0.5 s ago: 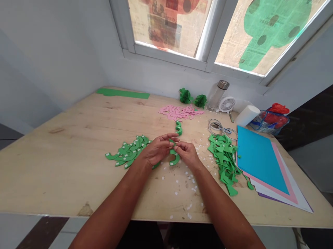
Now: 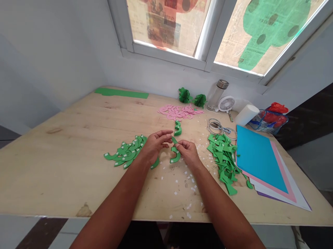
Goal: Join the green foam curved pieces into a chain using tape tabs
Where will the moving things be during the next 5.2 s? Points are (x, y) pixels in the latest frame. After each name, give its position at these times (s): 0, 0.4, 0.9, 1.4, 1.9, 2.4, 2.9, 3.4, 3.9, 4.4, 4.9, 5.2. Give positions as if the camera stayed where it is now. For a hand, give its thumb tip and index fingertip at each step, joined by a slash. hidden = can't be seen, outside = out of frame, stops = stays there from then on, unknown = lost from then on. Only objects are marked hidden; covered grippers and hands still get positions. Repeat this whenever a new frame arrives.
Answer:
green foam curved piece: (175, 150) (175, 151) (174, 152) (179, 146) (177, 143) (178, 142) (177, 140) (176, 137) (178, 137) stops
left hand: (172, 136)/(173, 132) (176, 139)/(173, 137) (173, 140)/(172, 137) (180, 143)/(178, 139) (178, 142)/(175, 139) (181, 143)/(177, 138) (179, 141)/(176, 138) (178, 141)/(175, 138) (180, 140)/(177, 139) stops
right hand: (175, 144)/(174, 147) (174, 145)/(173, 148) (174, 146)/(172, 149) (180, 140)/(178, 143) (180, 141)/(177, 142) (180, 142)/(178, 143) (180, 142)/(177, 143) (180, 142)/(179, 141) (180, 142)/(178, 143) stops

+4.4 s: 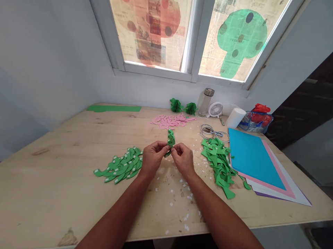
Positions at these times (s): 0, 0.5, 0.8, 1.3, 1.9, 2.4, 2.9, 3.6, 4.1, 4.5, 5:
green foam curved piece: (170, 144) (170, 144) (170, 144) (173, 142) (168, 144) (168, 144) (170, 146) (168, 143) (172, 142) (174, 139) (176, 137)
right hand: (172, 149)/(171, 152) (172, 149)/(171, 152) (172, 149)/(171, 152) (173, 150)/(171, 153) (174, 149)/(172, 151) (178, 147)/(177, 148) (172, 149)/(172, 150) (171, 151)/(170, 149) (175, 147)/(174, 147) stops

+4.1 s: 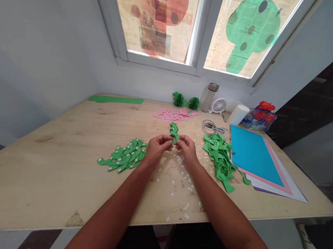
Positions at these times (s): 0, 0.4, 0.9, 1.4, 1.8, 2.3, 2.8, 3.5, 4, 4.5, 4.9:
green foam curved piece: (175, 135) (177, 132) (178, 130) (177, 131) (178, 130) (180, 130) (179, 130) stops

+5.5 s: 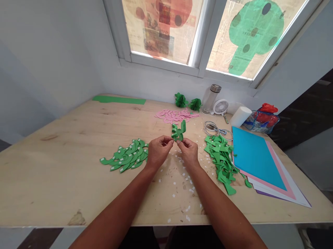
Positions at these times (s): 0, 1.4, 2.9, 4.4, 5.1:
green foam curved piece: (181, 131) (178, 132) (179, 132) (182, 131) (172, 138)
right hand: (177, 141)/(175, 141) (176, 142)/(173, 145) (176, 141)/(174, 146) (178, 140)/(177, 142) (172, 144)/(169, 146)

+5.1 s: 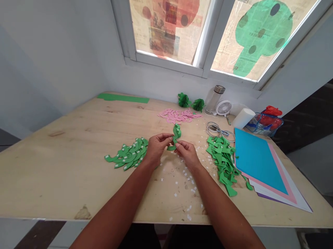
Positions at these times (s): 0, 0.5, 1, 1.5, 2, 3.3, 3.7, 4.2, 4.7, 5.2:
green foam curved piece: (175, 138) (177, 144) (179, 147) (179, 146) (179, 147) (177, 147) (177, 147) (176, 147) (172, 143) (173, 143)
left hand: (175, 138)/(174, 137) (178, 143)/(178, 141) (180, 145)/(181, 141) (179, 146)/(182, 138) (180, 145)/(182, 139) (180, 145)/(179, 138) (179, 144)/(178, 137) (178, 145)/(177, 137) (174, 141)/(172, 132) (174, 141)/(172, 132)
right hand: (175, 144)/(172, 146) (180, 141)/(179, 139) (182, 141)/(181, 141) (181, 141)/(180, 141) (181, 141)/(180, 142) (179, 142)/(179, 142) (178, 141)/(179, 142) (177, 140)/(177, 142) (198, 125)/(196, 122) (199, 131)/(197, 128)

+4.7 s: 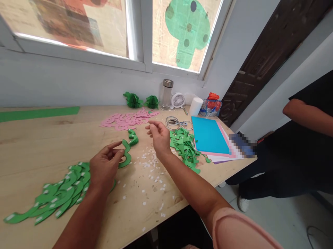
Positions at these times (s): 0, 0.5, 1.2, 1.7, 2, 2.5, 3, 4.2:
right hand: (150, 125)/(147, 123) (150, 132)/(147, 130) (208, 149)/(206, 145) (256, 160)/(260, 152) (253, 158)/(255, 151) (206, 136)/(205, 127) (240, 155)/(242, 149) (217, 139)/(218, 128)

